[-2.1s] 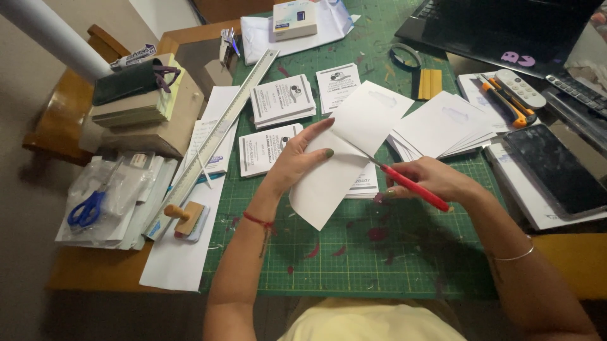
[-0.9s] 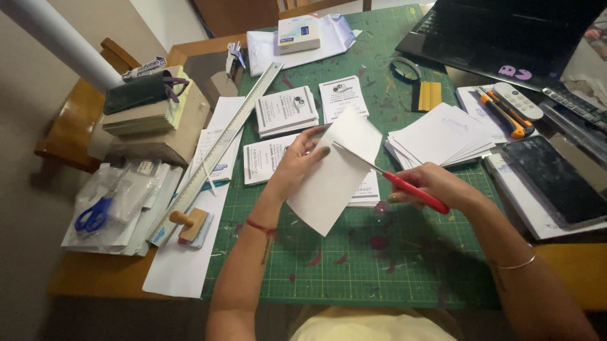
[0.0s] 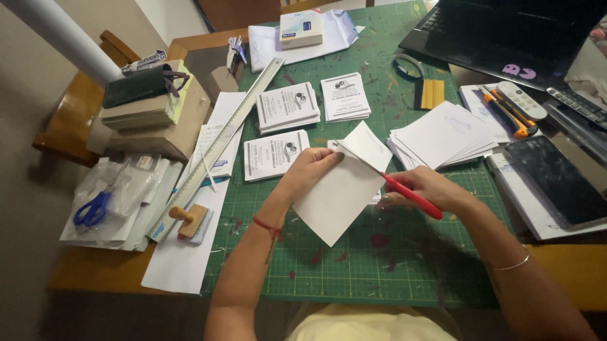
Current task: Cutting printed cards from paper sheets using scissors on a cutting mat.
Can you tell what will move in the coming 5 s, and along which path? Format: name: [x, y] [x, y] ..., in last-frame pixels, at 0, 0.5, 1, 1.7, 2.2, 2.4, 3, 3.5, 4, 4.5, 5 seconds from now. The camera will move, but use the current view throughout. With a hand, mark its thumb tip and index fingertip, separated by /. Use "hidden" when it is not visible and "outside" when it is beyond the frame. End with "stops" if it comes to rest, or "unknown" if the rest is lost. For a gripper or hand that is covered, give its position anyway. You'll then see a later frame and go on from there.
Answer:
red-handled scissors: [394, 184] [393, 182] [392, 180] [393, 183] [445, 133] [437, 134] [443, 135] [420, 148] [411, 152] [447, 139] [600, 127]
folded white printed sheet: [340, 189] [338, 190] [338, 189] [329, 200] [351, 233] [349, 234] [342, 232] [341, 152] [355, 180] [390, 160] [418, 108]
white cut card: hidden hidden hidden [365, 147] [382, 151] [400, 151] [396, 153] [378, 167] [375, 173] [394, 155] [419, 105]
left hand: [342, 156]/[346, 167] [343, 153]/[347, 165] [342, 158]/[333, 147] [337, 163]/[343, 149] [373, 197]/[383, 194] [373, 200]/[383, 199] [365, 193]/[374, 187] [332, 138]/[333, 121] [361, 162]/[359, 137] [368, 168]/[365, 152] [379, 113]/[387, 106]
right hand: [387, 196]/[387, 198] [386, 196]/[391, 200] [389, 196]/[392, 199] [389, 200]/[393, 203] [416, 145]/[412, 134] [412, 142]/[401, 129] [419, 153]/[419, 146] [400, 166]/[402, 157] [388, 168]/[394, 156] [418, 147]/[422, 139] [555, 110]/[576, 107]

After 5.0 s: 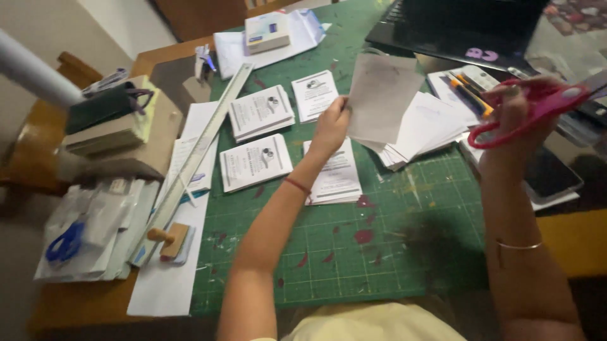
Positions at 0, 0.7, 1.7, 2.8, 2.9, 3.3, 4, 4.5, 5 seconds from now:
red-handled scissors: [550, 102] [503, 103] [461, 101] [466, 110] [463, 108] [471, 107] [436, 108] [409, 123] [387, 138]
folded white printed sheet: [381, 100] [421, 124] [410, 127] hidden hidden hidden hidden hidden hidden
white cut card: [383, 98] [423, 122] [412, 125] hidden hidden hidden hidden hidden hidden
pile of white cut cards: [425, 128] [425, 128] [410, 129] [417, 132] [413, 131] [416, 130] [376, 141] stops
left hand: [348, 108]/[355, 101] [401, 109]/[392, 101] [369, 166]/[364, 156] [443, 159]/[421, 104] [436, 157]/[421, 103] [434, 146]/[414, 102] [416, 320]/[471, 274] [342, 190]/[335, 150] [340, 182]/[337, 153]
right hand: [508, 89]/[527, 84] [487, 98]/[507, 90] [438, 117]/[462, 93] [447, 117]/[467, 107] [445, 116]/[464, 106] [455, 107]/[474, 99] [415, 118]/[436, 102] [395, 136]/[409, 113] [382, 147]/[386, 125]

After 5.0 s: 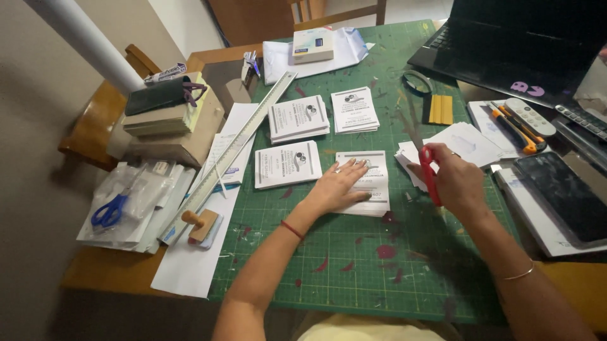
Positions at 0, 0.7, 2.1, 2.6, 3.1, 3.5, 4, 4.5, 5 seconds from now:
red-handled scissors: [424, 159] [421, 163] [465, 152] [453, 155] [403, 194] [402, 197] [403, 198] [402, 194] [401, 192]
folded white printed sheet: [363, 181] [383, 165] [388, 178] [349, 146] [345, 158] [355, 163] stops
left hand: [368, 196]/[369, 168] [357, 168]/[354, 150] [350, 171]/[362, 162] [318, 158]/[333, 130] [318, 167]/[332, 131] [323, 171]/[338, 138] stops
right hand: [418, 167]/[425, 146] [404, 174]/[403, 158] [433, 161]/[442, 139] [428, 161]/[435, 145] [398, 208]/[398, 198] [392, 209]/[395, 207] [389, 209]/[392, 207] [392, 206]/[395, 208] [397, 205]/[400, 209]

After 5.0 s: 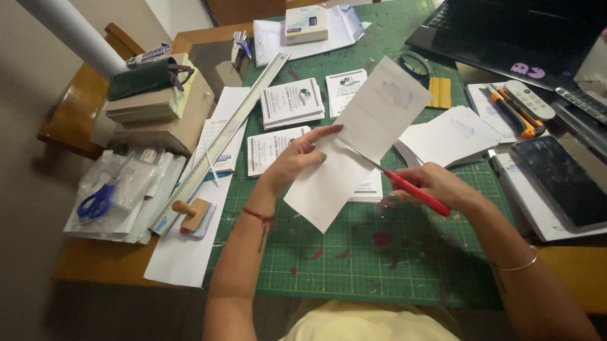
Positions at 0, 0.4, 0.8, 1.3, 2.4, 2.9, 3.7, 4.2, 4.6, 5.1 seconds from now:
red-handled scissors: [398, 180] [399, 179] [398, 178] [393, 183] [386, 193] [388, 198] [394, 214] [394, 209] [418, 176] [421, 167]
folded white printed sheet: [353, 149] [348, 152] [338, 168] [339, 184] [303, 191] [360, 159] [473, 127] [452, 134] stops
white cut card: hidden hidden hidden hidden [365, 152] [376, 174] [461, 132] [458, 140] hidden hidden
folded white printed sheet: [368, 186] [368, 186] [368, 186] [368, 186] [368, 186] [368, 186] [368, 186] [368, 186] [368, 186] [362, 169]
left hand: [320, 160]/[337, 125] [325, 160]/[334, 121] [331, 143]/[335, 151] [340, 155]/[345, 164] [310, 158]/[317, 163] [358, 132]/[360, 138] [455, 103]/[453, 102] [466, 112]/[466, 91] [353, 117]/[353, 95] [360, 195]/[364, 154]
right hand: [393, 193]/[397, 197] [395, 192]/[397, 194] [396, 192]/[397, 195] [386, 194]/[386, 196] [384, 207]/[387, 209] [383, 212]/[388, 211] [383, 225]/[389, 222] [387, 221]/[391, 215] [409, 188]/[413, 188] [414, 179]/[415, 180]

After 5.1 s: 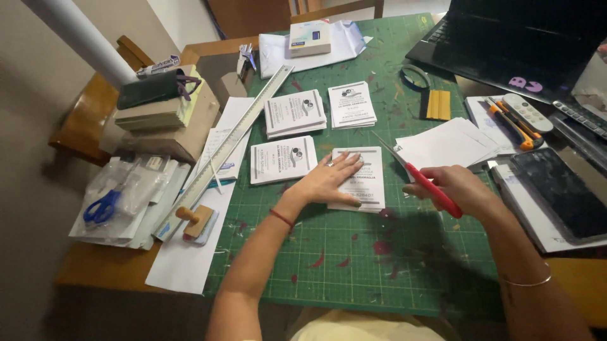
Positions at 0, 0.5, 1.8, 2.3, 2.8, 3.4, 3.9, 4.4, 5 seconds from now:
red-handled scissors: [419, 177] [420, 168] [413, 160] [457, 153] [433, 169] [447, 150] [418, 183] [398, 193] [396, 193]
folded white printed sheet: [358, 177] [359, 168] [385, 143] [422, 125] [386, 163] [391, 160] [328, 137] [343, 158] [352, 151]
left hand: [360, 205]/[365, 164] [349, 164]/[348, 148] [370, 170]/[359, 133] [350, 150]/[356, 132] [355, 175]/[360, 140] [356, 172]/[369, 144] [301, 151]/[311, 116] [317, 160]/[331, 128] [321, 161]/[333, 130]
right hand: [412, 190]/[414, 190] [413, 177]/[413, 175] [388, 181]/[405, 152] [429, 155]/[444, 148] [412, 166]/[424, 169] [411, 166]/[416, 151] [402, 192]/[402, 185] [389, 208]/[389, 199] [386, 208]/[389, 201]

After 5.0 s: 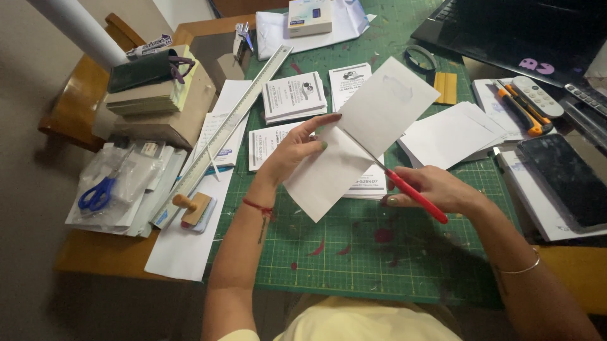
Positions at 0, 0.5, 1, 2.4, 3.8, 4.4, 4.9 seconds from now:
red-handled scissors: [398, 182] [399, 181] [399, 179] [398, 176] [403, 171] [428, 153] [492, 121]
folded white printed sheet: [357, 142] [355, 147] [353, 148] [340, 164] [334, 149] [377, 164] [414, 140]
left hand: [321, 149]/[334, 116] [321, 152]/[336, 119] [322, 152]/[336, 119] [329, 153]/[342, 116] [324, 146]/[329, 101] [366, 160]/[371, 122] [379, 173]/[378, 141]
right hand: [389, 198]/[391, 190] [388, 197]/[390, 191] [390, 194]/[394, 193] [394, 191]/[396, 192] [395, 184]/[393, 180] [403, 167]/[403, 142] [454, 128]/[469, 114]

